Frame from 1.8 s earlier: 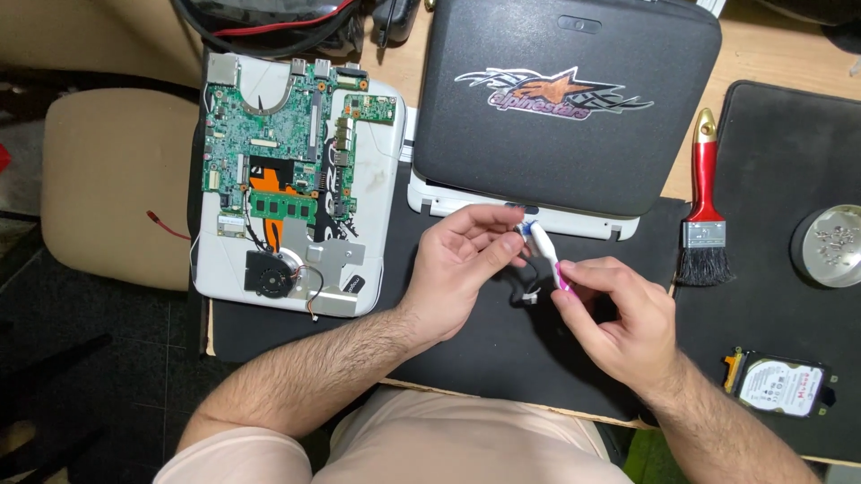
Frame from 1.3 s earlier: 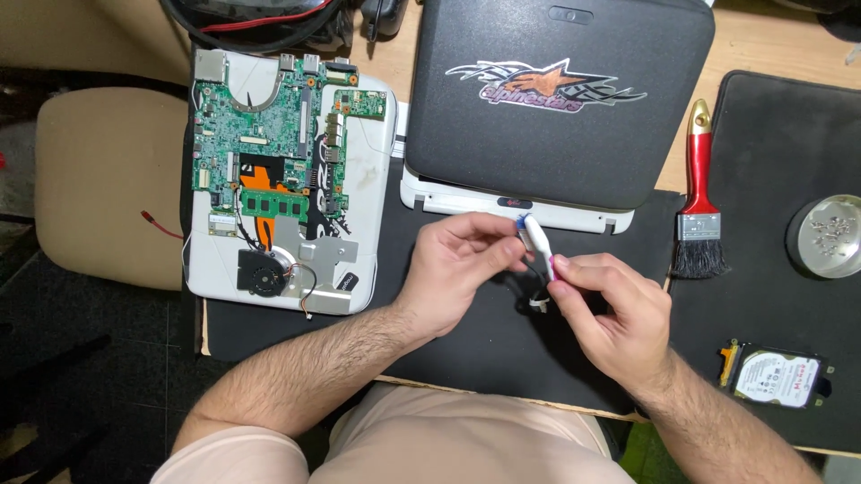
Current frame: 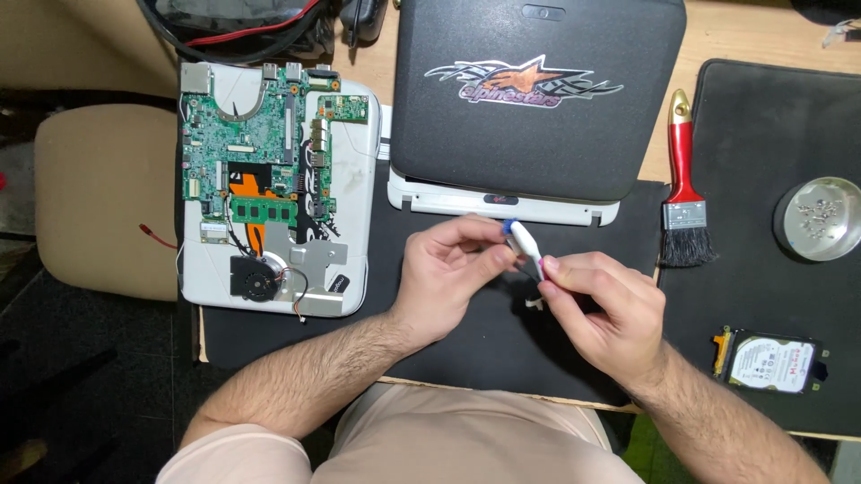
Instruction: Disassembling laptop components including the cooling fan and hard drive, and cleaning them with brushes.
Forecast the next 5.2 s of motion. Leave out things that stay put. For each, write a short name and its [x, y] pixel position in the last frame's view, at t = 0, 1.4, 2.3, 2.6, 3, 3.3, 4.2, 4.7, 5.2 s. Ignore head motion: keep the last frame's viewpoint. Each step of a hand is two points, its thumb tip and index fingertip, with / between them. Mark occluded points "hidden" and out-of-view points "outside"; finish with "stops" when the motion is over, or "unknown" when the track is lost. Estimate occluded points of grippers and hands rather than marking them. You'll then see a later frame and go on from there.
white and pink toothbrush: [543, 274] [539, 269] [548, 247] [554, 243] [544, 274] stops
left hand: [514, 251]/[510, 233] [514, 253]/[510, 236] [512, 244]/[512, 228] [513, 248]/[514, 229] [502, 232]/[507, 213] [504, 238]/[508, 224] [490, 223]/[497, 211] [501, 236]/[506, 227] [521, 253]/[523, 246]
right hand: [543, 276]/[541, 271] [540, 272]/[539, 270] [549, 250]/[547, 242] [560, 243]/[557, 230] [547, 273]/[543, 257] [544, 274]/[541, 258] [538, 272]/[533, 263] [540, 274]/[538, 267] [543, 272]/[540, 265]

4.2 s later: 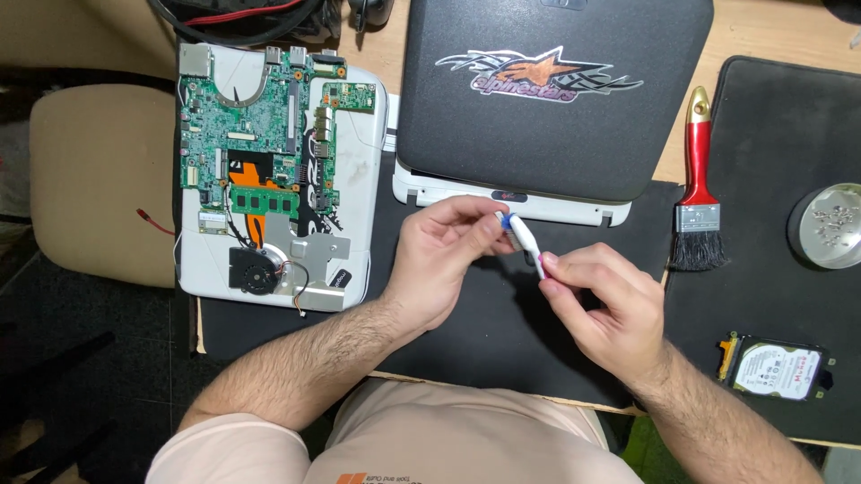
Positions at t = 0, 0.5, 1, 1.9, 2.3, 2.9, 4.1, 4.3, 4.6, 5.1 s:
white and pink toothbrush: [543, 273] [545, 272] [547, 272] [548, 272] [560, 268] [563, 252] [594, 275] [586, 274] [568, 272] [541, 265]
short black cable with white connectors: [529, 261] [530, 267] [538, 272] [535, 268] [532, 250] [540, 278] [553, 274] [547, 273] [538, 276] [531, 270]
left hand: [496, 220]/[503, 207] [507, 234]/[512, 224] [527, 251]/[529, 244] [516, 243]/[519, 233] [512, 229]/[514, 217] [533, 263]/[531, 249] [506, 235]/[518, 202] [512, 242]/[521, 222] [510, 239]/[512, 221] [497, 225]/[500, 212]
right hand: [544, 272]/[539, 263] [547, 274]/[544, 266] [550, 272]/[546, 265] [552, 275]/[547, 266] [559, 268]/[561, 257] [567, 255]/[567, 239] [568, 292]/[589, 256] [561, 291]/[582, 257] [562, 273]/[567, 252] [543, 268]/[540, 262]

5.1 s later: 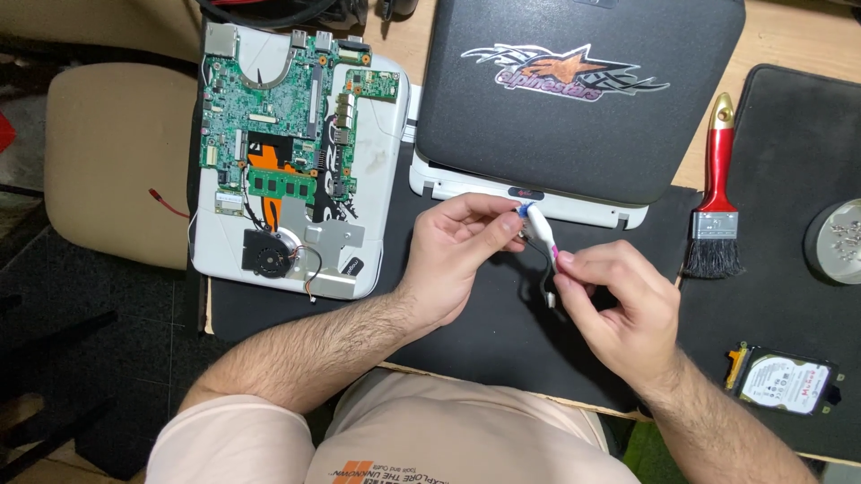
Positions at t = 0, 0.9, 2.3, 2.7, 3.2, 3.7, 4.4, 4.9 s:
short black cable with white connectors: [546, 268] [547, 267] [544, 274] [547, 272] [554, 281] [549, 264] [537, 275] [533, 255]
left hand: [514, 220]/[518, 208] [524, 230]/[523, 217] [526, 235]/[522, 221] [532, 233]/[530, 218] [537, 240]/[535, 223] [523, 224]/[529, 209] [522, 224]/[525, 211] [513, 214]/[518, 204]
right hand: [559, 266]/[557, 259] [558, 269]/[558, 263] [558, 269]/[557, 269] [561, 267]/[561, 267] [570, 262]/[574, 255] [564, 269]/[567, 259] [560, 270]/[562, 260] [557, 268]/[554, 265]

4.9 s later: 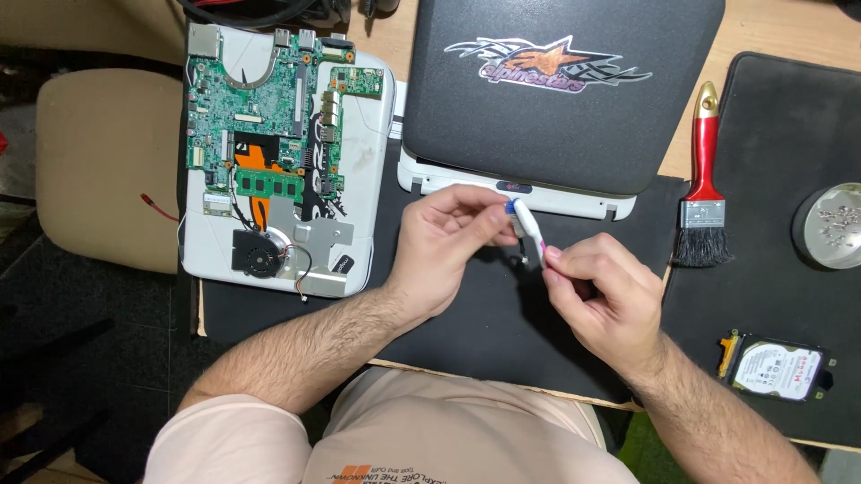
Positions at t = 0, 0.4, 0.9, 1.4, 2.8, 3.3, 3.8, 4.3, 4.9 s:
white and pink toothbrush: [545, 258] [545, 257] [542, 256] [537, 256] [577, 275] [580, 269] [582, 275] [578, 280] [584, 273]
short black cable with white connectors: [522, 249] [526, 254] [519, 245] [519, 243] [532, 270] [540, 274] [543, 281] [541, 286] [542, 274]
left hand: [501, 208]/[506, 198] [516, 227]/[515, 214] [506, 211]/[509, 198] [499, 203]/[502, 191] [514, 239]/[522, 226] [511, 233]/[519, 218] [519, 246]/[522, 224] [523, 248]/[527, 230] [528, 258]/[526, 216]
right hand: [546, 260]/[542, 257] [548, 260]/[547, 257] [543, 259]/[542, 256] [539, 260]/[540, 258] [538, 282]/[572, 244] [548, 287]/[575, 241] [550, 293]/[575, 245] [547, 300]/[569, 248] [547, 289]/[584, 240]

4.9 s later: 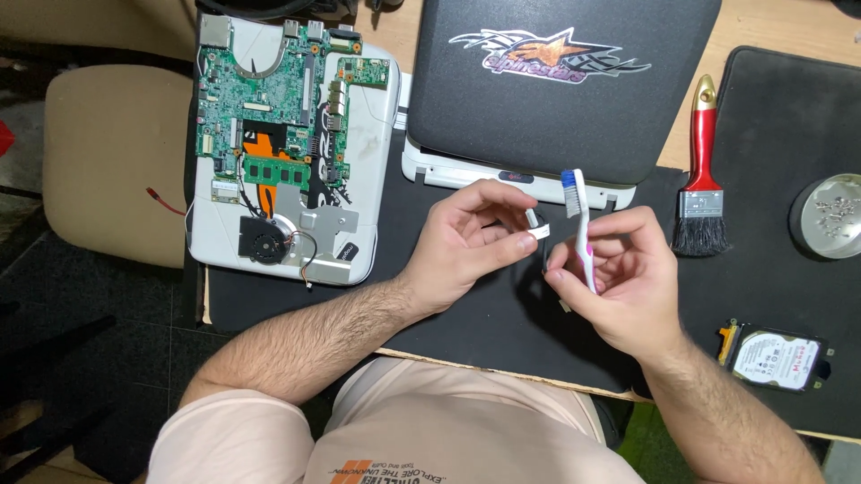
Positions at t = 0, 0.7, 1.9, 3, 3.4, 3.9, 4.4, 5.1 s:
white and pink toothbrush: [587, 255] [584, 251] [540, 272] [520, 289] [558, 328] [558, 328] [558, 328] [513, 276]
short black cable with white connectors: [545, 259] [543, 251] [313, 153] stops
laptop hard drive in caddy: [775, 358] [775, 358] [775, 358] [775, 358] [775, 358] [765, 352] [531, 279] [482, 204]
left hand: [532, 243]/[530, 202] [528, 233]/[525, 192] [436, 305]/[432, 306] [495, 323]/[449, 330] [547, 360]/[500, 355] [549, 335]/[563, 327] [531, 285]/[527, 273] [479, 197]/[478, 198]
right hand: [550, 275]/[587, 226] [544, 267]/[589, 222] [531, 289]/[541, 245] [511, 287]/[511, 271] [650, 363]/[650, 334] [730, 379]/[771, 313] [562, 309]/[550, 268] [506, 278]/[516, 268]

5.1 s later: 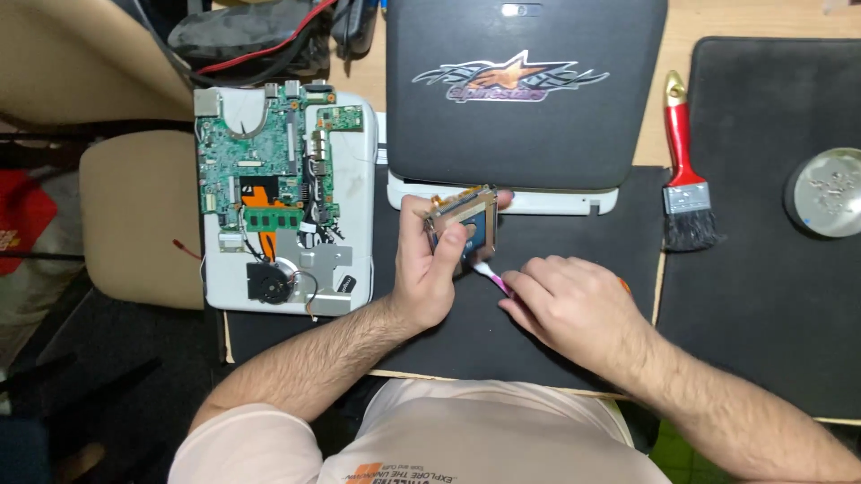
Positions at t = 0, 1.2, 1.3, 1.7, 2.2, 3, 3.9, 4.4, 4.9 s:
white and pink toothbrush: [511, 290] [596, 226] [588, 237] [602, 217] [578, 239] [570, 250] [574, 254] [567, 258] [567, 260]
laptop hard drive in caddy: [464, 230] [513, 296] [513, 294] [512, 299] [513, 306] [508, 312] [506, 318] stops
left hand: [461, 225]/[462, 223] [501, 336]/[540, 260] [502, 336]/[537, 253] [507, 351]/[539, 260] [502, 356]/[539, 267] [497, 375]/[544, 271] stops
right hand: [505, 293]/[514, 283] [572, 252]/[566, 243] [559, 273]/[557, 258] [575, 256]/[571, 239] [561, 288]/[549, 270] [544, 294]/[538, 294] [552, 287]/[544, 288] [547, 295]/[537, 296] [547, 295]/[538, 297]

